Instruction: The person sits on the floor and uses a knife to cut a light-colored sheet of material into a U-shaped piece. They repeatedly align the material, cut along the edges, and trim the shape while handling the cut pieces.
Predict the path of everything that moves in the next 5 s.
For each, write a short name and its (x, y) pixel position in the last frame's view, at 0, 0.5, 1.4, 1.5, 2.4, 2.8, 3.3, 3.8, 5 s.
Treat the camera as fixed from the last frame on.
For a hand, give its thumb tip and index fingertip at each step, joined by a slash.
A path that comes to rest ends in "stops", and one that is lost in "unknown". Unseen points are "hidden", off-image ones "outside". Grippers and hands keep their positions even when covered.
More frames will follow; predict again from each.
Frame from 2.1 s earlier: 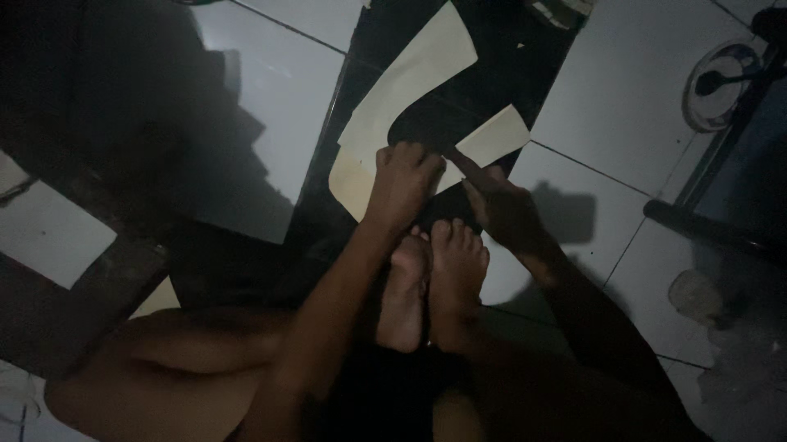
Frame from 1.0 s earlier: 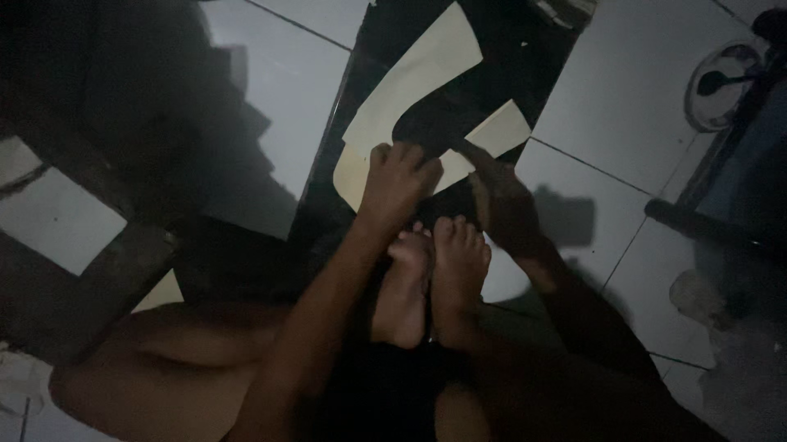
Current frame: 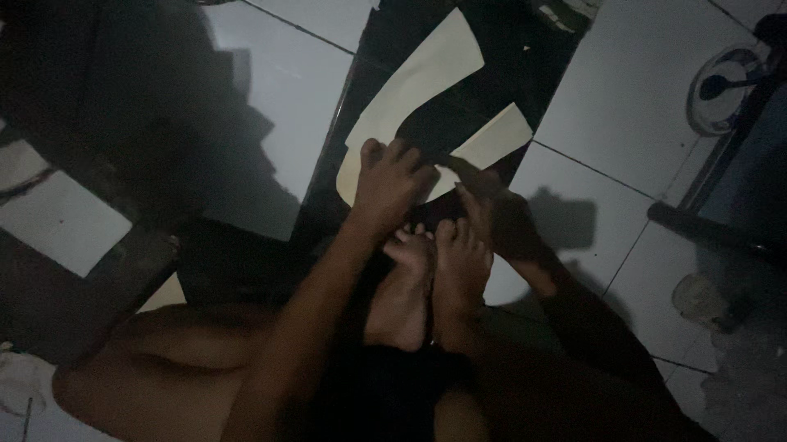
cream U-shaped sheet with tan lining: (381, 169) (381, 172) (402, 165) (405, 166) (404, 170) (401, 173) (402, 174) (400, 175) (428, 182)
small dark metal hammer: (472, 178) (471, 183) (486, 172) (486, 173) (477, 178) (469, 183) (472, 185) (467, 192) (526, 104)
left hand: (426, 183)/(432, 174) (419, 184)/(423, 177) (449, 166)/(443, 160) (447, 170)/(441, 158) (440, 175)/(436, 165) (433, 175)/(439, 171) (429, 174)/(434, 166) (428, 177)/(427, 169) (361, 162)/(311, 134)
right hand: (460, 193)/(453, 159) (455, 192)/(447, 156) (477, 182)/(474, 158) (477, 186)/(471, 152) (469, 194)/(466, 159) (464, 198)/(458, 162) (463, 195)/(456, 161) (462, 193)/(454, 161) (475, 143)/(491, 128)

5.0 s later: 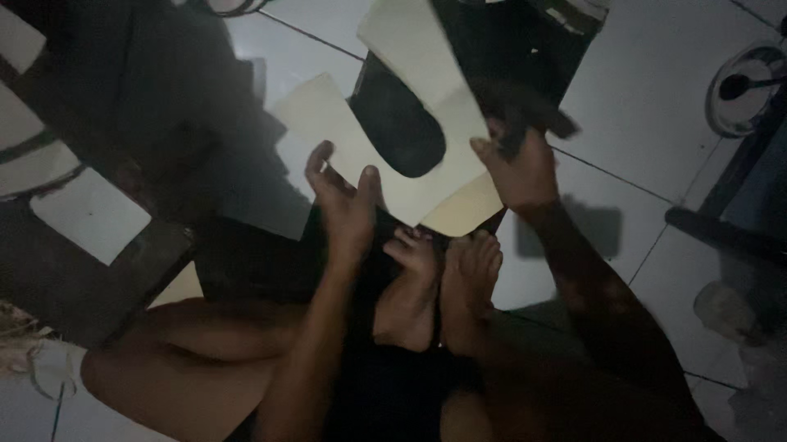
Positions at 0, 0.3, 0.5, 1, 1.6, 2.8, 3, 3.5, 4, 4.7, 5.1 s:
cream U-shaped sheet with tan lining: (433, 190) (426, 179) (425, 180) (425, 185) (427, 182) (434, 180) (449, 172) (467, 151) stops
small dark metal hammer: (529, 113) (505, 150) (476, 157) (466, 167) (463, 163) (460, 178) (471, 174) (478, 171) (478, 169) (471, 181) (469, 187)
left hand: (366, 172)/(319, 146) (413, 173)/(404, 155) (429, 177)/(422, 159) (426, 182)/(425, 163) (417, 187)/(422, 174) (414, 190)/(417, 181) (429, 184)/(431, 181) (435, 183)/(435, 168) (438, 186)/(440, 173) (431, 191)/(434, 184) (429, 186)/(430, 176)
right hand: (479, 152)/(495, 137) (477, 162)/(479, 142) (462, 178)/(453, 147) (458, 182)/(449, 158) (450, 182)/(439, 152) (453, 206)/(444, 176) (459, 190)/(448, 164) (469, 180)/(459, 147) (467, 190)/(462, 174) (462, 198)/(460, 175) (460, 200)/(451, 168)

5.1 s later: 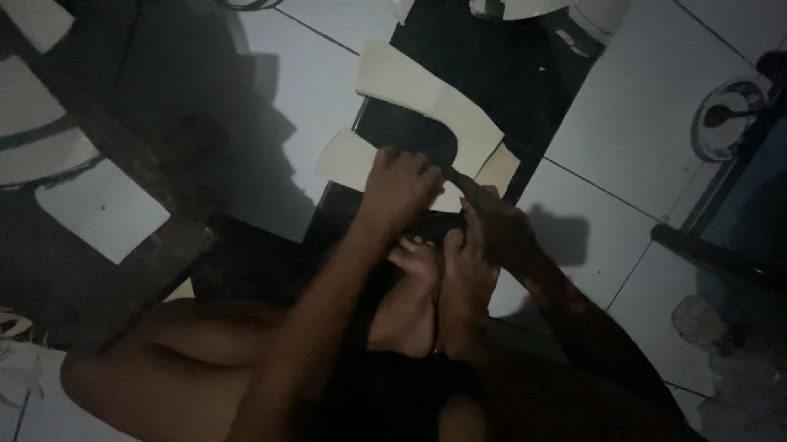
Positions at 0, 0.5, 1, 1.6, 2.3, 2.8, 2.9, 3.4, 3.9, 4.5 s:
cream U-shaped sheet with tan lining: (475, 156) (475, 154) (487, 146) (488, 142) (493, 146) (493, 146) (493, 146) (491, 141) stops
small dark metal hammer: (475, 192) (469, 195) (499, 183) (488, 191) (484, 195) (481, 195) (489, 191) (488, 187) (461, 193) (452, 193)
left hand: (434, 188)/(435, 179) (428, 189)/(434, 182) (448, 183)/(443, 173) (445, 183)/(449, 174) (442, 186)/(443, 177) (431, 186)/(435, 180) (433, 186)/(434, 179) (415, 185)/(422, 179) (413, 187)/(413, 176) (403, 185)/(405, 176)
right hand: (464, 204)/(458, 171) (461, 209)/(459, 188) (480, 189)/(470, 161) (472, 200)/(466, 166) (469, 203)/(463, 174) (467, 210)/(461, 186) (467, 211)/(460, 187) (467, 204)/(463, 182) (453, 210)/(442, 176) (465, 227)/(448, 191)

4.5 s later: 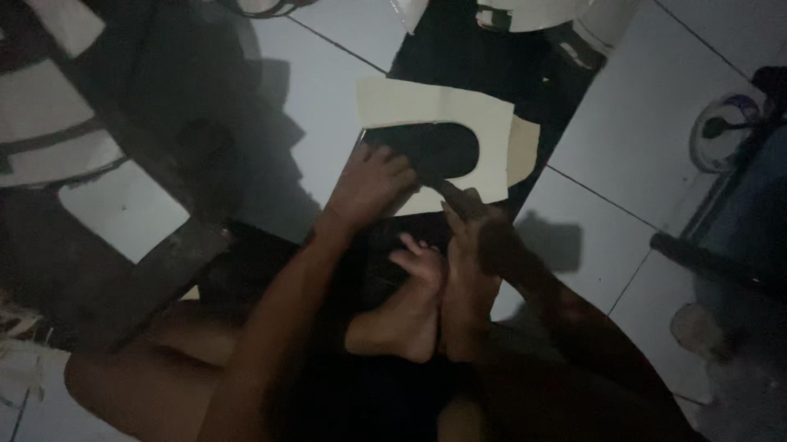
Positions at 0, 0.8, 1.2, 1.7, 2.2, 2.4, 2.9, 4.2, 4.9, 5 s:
small dark metal hammer: (457, 199) (443, 199) (445, 193) (433, 194) (416, 195) (422, 194) (421, 189) (417, 192) (460, 199) (484, 198)
left hand: (411, 189)/(413, 180) (396, 188)/(397, 179) (383, 188)/(389, 182) (382, 187)/(380, 179) (381, 186)/(378, 176) (381, 188)/(373, 177) (381, 191)/(374, 176) (388, 188)/(366, 179) (400, 223)/(400, 204) (401, 221)/(401, 203)
right hand: (469, 232)/(454, 196) (449, 229)/(437, 188) (439, 209)/(430, 186) (431, 214)/(423, 181) (416, 240)/(413, 190) (416, 235)/(415, 199) (407, 247)/(409, 191) (411, 230)/(415, 188) (440, 222)/(444, 186) (443, 221)/(445, 186)

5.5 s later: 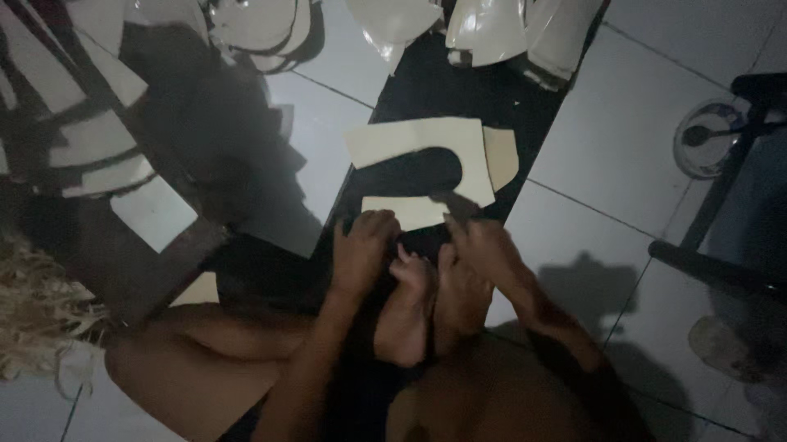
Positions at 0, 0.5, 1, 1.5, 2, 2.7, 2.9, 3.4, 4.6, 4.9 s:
cream U-shaped sheet with tan lining: (476, 163) (477, 159) (477, 159) (511, 192) (484, 258) (457, 193) (438, 193) (429, 174) (389, 205) (382, 207)
small dark metal hammer: (461, 209) (469, 204) (535, 270) stops
left hand: (390, 239)/(395, 224) (392, 228)/(393, 213) (433, 214)/(436, 188) (470, 247)/(484, 215) (432, 229)/(439, 188) (418, 193)/(437, 168) (419, 189)/(424, 173) (415, 185)/(401, 189) (394, 209)/(386, 200) (412, 204)/(406, 197)
right hand: (447, 216)/(453, 201) (461, 215)/(461, 211) (542, 294)/(561, 275) (527, 220)/(514, 205) (510, 260)/(523, 244) (474, 180)/(468, 170) (451, 180)/(446, 173) (450, 184)/(459, 176) (429, 219)/(427, 200) (435, 209)/(434, 204)

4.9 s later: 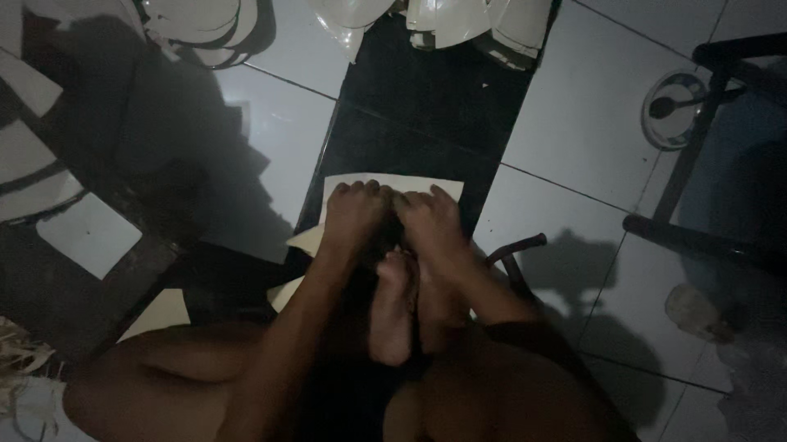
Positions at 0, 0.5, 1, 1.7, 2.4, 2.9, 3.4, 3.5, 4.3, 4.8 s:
cream U-shaped sheet with tan lining: (350, 209) (350, 206) (353, 203) (343, 204) (344, 203) (338, 207) stops
left hand: (382, 203)/(376, 196) (384, 188)/(387, 185) (395, 188)/(388, 192) (398, 187)/(390, 189) (383, 186)/(377, 182) (360, 191)/(345, 186) (354, 194)/(340, 191) (348, 197)/(332, 189) (339, 195)/(321, 185) (339, 196)/(321, 192)
right hand: (406, 207)/(405, 202) (437, 206)/(440, 197) (446, 205)/(452, 189) (431, 201)/(429, 197) (425, 199)/(418, 194) (421, 202)/(413, 195) (390, 195)/(380, 191) (390, 197)/(382, 192) (371, 211)/(351, 195) (378, 227)/(360, 198)

